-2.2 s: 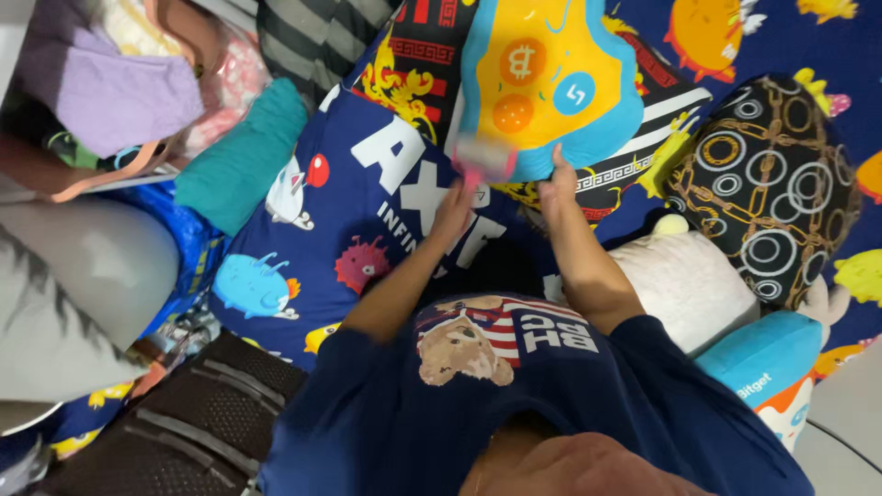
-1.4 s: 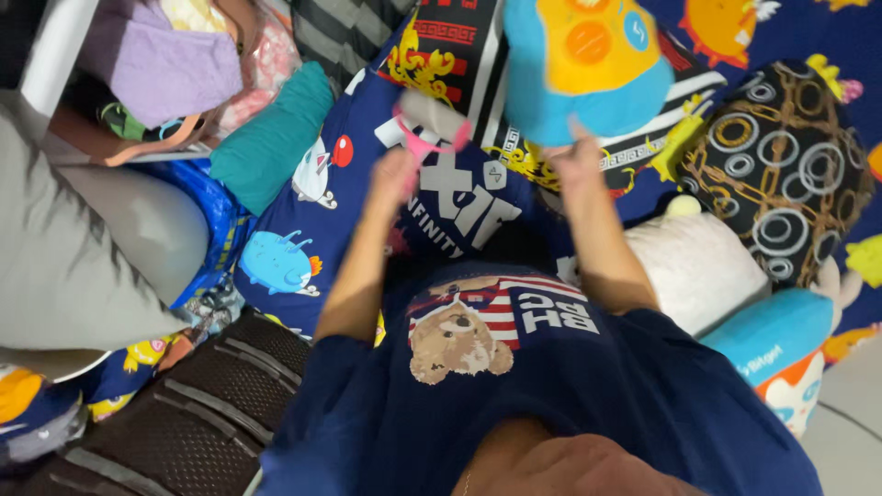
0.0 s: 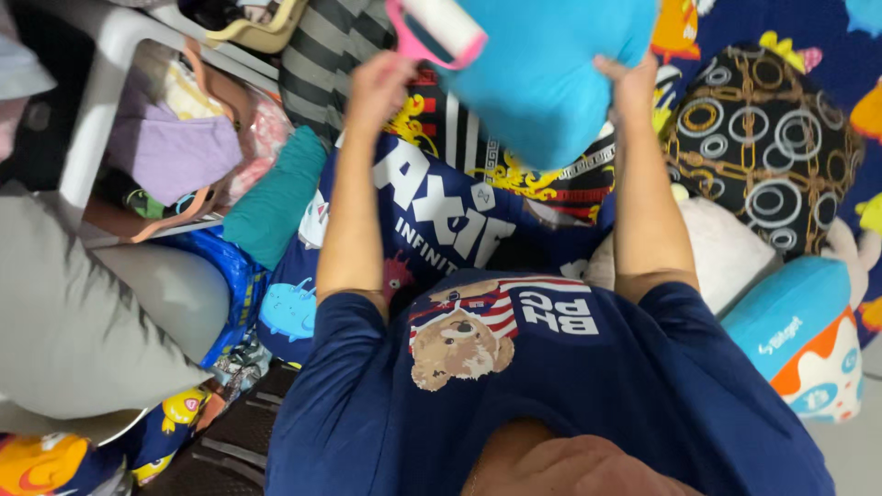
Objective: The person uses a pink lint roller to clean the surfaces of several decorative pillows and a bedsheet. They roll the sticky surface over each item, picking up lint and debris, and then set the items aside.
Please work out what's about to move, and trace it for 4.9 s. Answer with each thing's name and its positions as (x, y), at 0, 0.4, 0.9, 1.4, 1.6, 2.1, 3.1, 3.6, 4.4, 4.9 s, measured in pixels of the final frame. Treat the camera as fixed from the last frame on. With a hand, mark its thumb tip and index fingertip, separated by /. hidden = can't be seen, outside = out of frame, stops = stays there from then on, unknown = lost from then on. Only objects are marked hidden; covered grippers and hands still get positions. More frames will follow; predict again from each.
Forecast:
pink lint roller: (434, 30) (592, 53) (540, 99) (453, 123) (527, 154) (567, 138) (383, 97) (395, 89) (407, 130) (501, 76)
blue and yellow pizza-shaped pillow: (549, 66) (522, 101) (516, 79) (502, 97) (497, 97) (519, 98) (507, 76) (527, 92) (606, 114) (511, 109)
left hand: (409, 64)/(412, 73) (542, 62)/(524, 59) (500, 109)/(492, 104) (435, 148)/(426, 140) (493, 164)/(479, 153) (538, 146)/(522, 137) (386, 111)/(374, 107) (395, 106)/(388, 107) (395, 139)/(389, 145) (469, 101)/(465, 101)
right hand: (594, 63)/(604, 38) (586, 97)/(591, 77) (573, 135)/(574, 123) (558, 127)/(562, 115) (562, 119)/(564, 106) (552, 180)/(564, 157) (581, 118)/(579, 81) (599, 152)/(602, 121) (663, 136)/(692, 103) (583, 150)/(579, 131)

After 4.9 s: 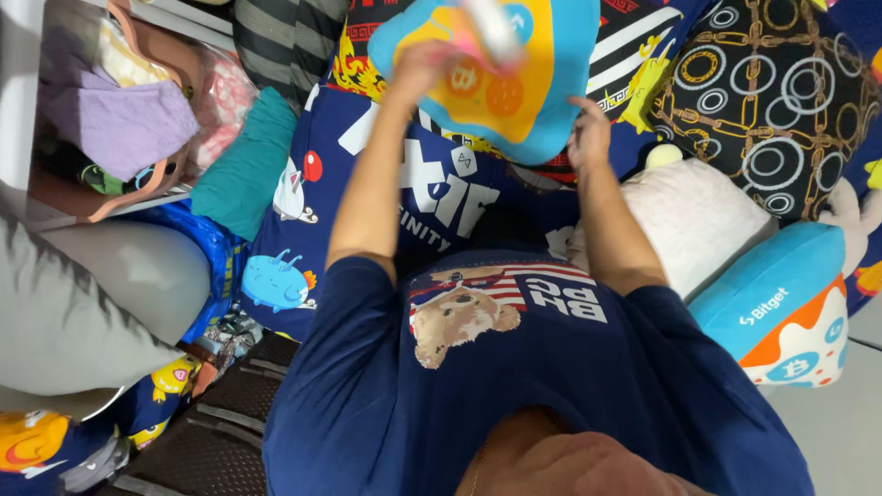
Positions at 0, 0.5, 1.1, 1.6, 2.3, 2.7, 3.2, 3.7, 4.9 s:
pink lint roller: (487, 32) (388, 105) (373, 105) (408, 97) (577, 65) (398, 128) (472, 110) outside (428, 122)
blue and yellow pizza-shaped pillow: (499, 72) (494, 85) (490, 92) (499, 103) (506, 65) (503, 67) (510, 62) (505, 71) (524, 82)
left hand: (454, 60)/(450, 61) (389, 114)/(378, 116) (374, 99)/(367, 104) (389, 98)/(385, 110) (551, 84)/(531, 86) (404, 141)/(393, 136) (469, 127)/(463, 119) (510, 14)/(505, 23) (418, 144)/(422, 157)
right hand: (575, 114)/(571, 94) (554, 90)/(565, 64) (552, 110)/(563, 80) (550, 116)/(560, 87) (590, 89)/(583, 81) (574, 89)/(578, 80) (564, 115)/(573, 105) (537, 143)/(549, 132) (553, 74)/(558, 52)

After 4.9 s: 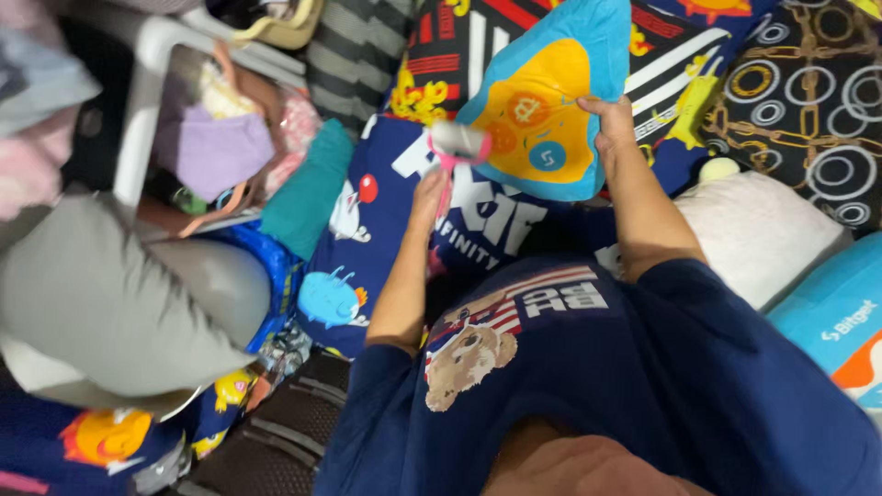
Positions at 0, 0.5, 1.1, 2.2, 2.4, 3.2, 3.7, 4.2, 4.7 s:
pink lint roller: (458, 145) (507, 119) (571, 53) (725, 90) (529, 74) (44, 422) (253, 332) (502, 199) (469, 190)
blue and yellow pizza-shaped pillow: (549, 107) (553, 70) (694, 148) outside stops
gray square pillow: (108, 303) (108, 303) (108, 303) (108, 303) (108, 303) (73, 359) (296, 250) (488, 192) (526, 187)
left hand: (447, 165)/(451, 178) (481, 149)/(481, 143) (550, 104)/(551, 104) (690, 130)/(682, 140) (532, 121)/(530, 129) (116, 414)/(120, 410) (287, 386)/(279, 368) (489, 226)/(481, 214) (462, 209)/(451, 201)
right hand: (581, 99)/(586, 77) (596, 78)/(594, 62) (736, 162)/(735, 142) (756, 139)/(794, 115) (562, 129)/(580, 86) (81, 323)/(125, 279) (391, 210)/(369, 195) (571, 177)/(575, 165) (603, 164)/(605, 157)

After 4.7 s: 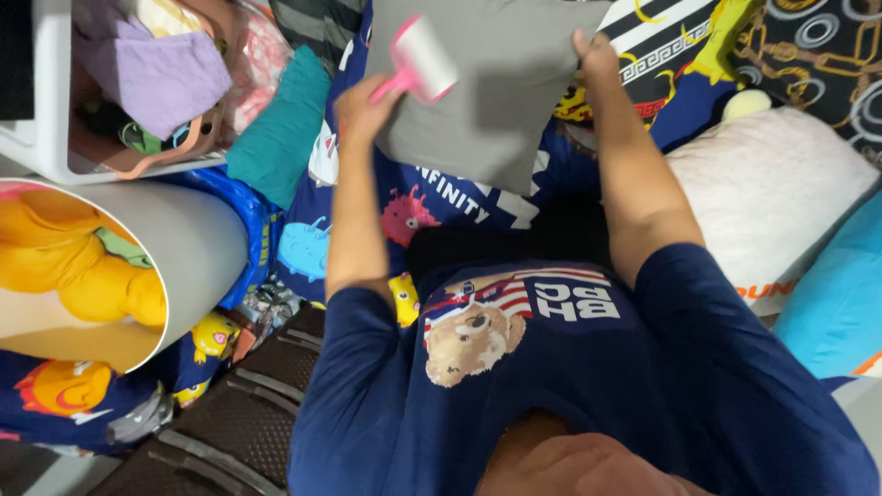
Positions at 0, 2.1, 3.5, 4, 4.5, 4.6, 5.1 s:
pink lint roller: (422, 63) (427, 184) (466, 81) (391, 12) (365, 46) outside (419, 32)
gray square pillow: (485, 72) hidden (461, 75) (444, 68) stops
left hand: (414, 86)/(401, 79) (429, 203)/(425, 204) (432, 103)/(419, 100) (366, 40)/(363, 36) (355, 76)/(366, 81) (369, 1)/(380, 11) (413, 75)/(416, 79)

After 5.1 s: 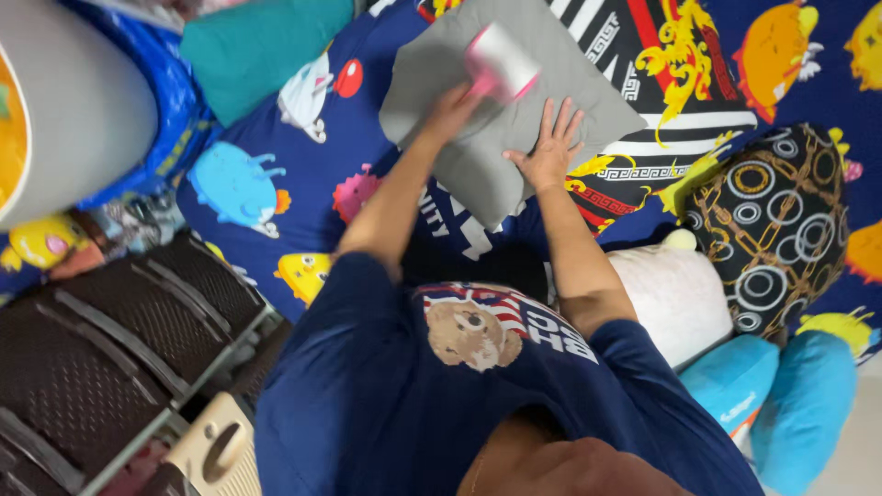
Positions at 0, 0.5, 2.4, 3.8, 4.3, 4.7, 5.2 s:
pink lint roller: (500, 65) (454, 166) (303, 133) (493, 29) (553, 33) (515, 148) (533, 181)
gray square pillow: (507, 103) (487, 121) hidden (529, 103) (529, 103) (511, 110) (504, 111)
left hand: (476, 97)/(473, 101) (453, 184)/(447, 178) (306, 171)/(317, 183) (487, 58)/(479, 75) (547, 64)/(539, 78) (513, 185)/(510, 183) (527, 221)/(526, 209)
right hand: (503, 161)/(551, 99) (571, 148)/(605, 125) unknown

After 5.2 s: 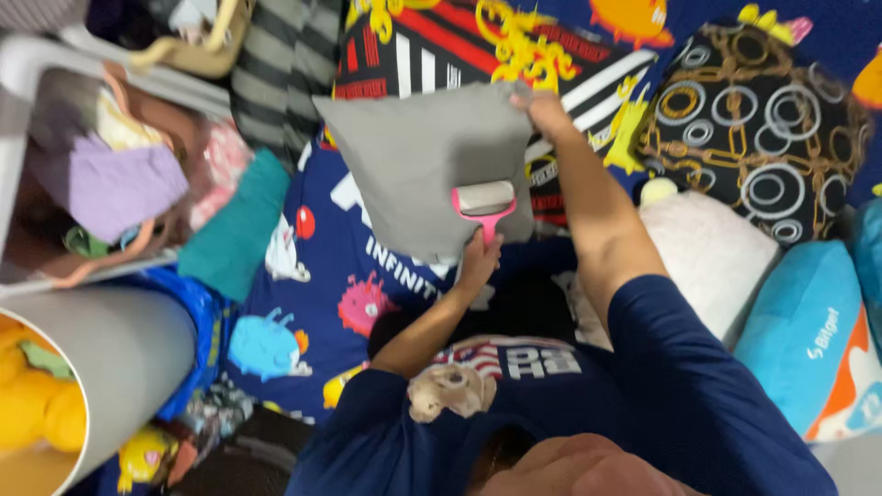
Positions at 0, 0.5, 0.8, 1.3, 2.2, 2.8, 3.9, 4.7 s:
pink lint roller: (485, 203) (523, 221) (542, 217) (496, 218) (535, 134) (525, 95) (362, 126) (425, 207)
gray square pillow: (434, 165) (443, 155) (458, 161) (493, 174) (471, 165) stops
left hand: (502, 236)/(497, 226) (527, 252)/(515, 234) (522, 239)/(508, 230) (475, 246)/(460, 246) (512, 147)/(497, 146) (502, 108)/(484, 103) (349, 152)/(365, 164) (428, 241)/(440, 253)
right hand: (511, 99)/(517, 106) (535, 70)/(534, 71) (550, 181)/(550, 177) (582, 162)/(598, 145) (505, 257)/(499, 219) (507, 254)/(490, 218) (469, 231)/(468, 171) (468, 224)/(463, 162)

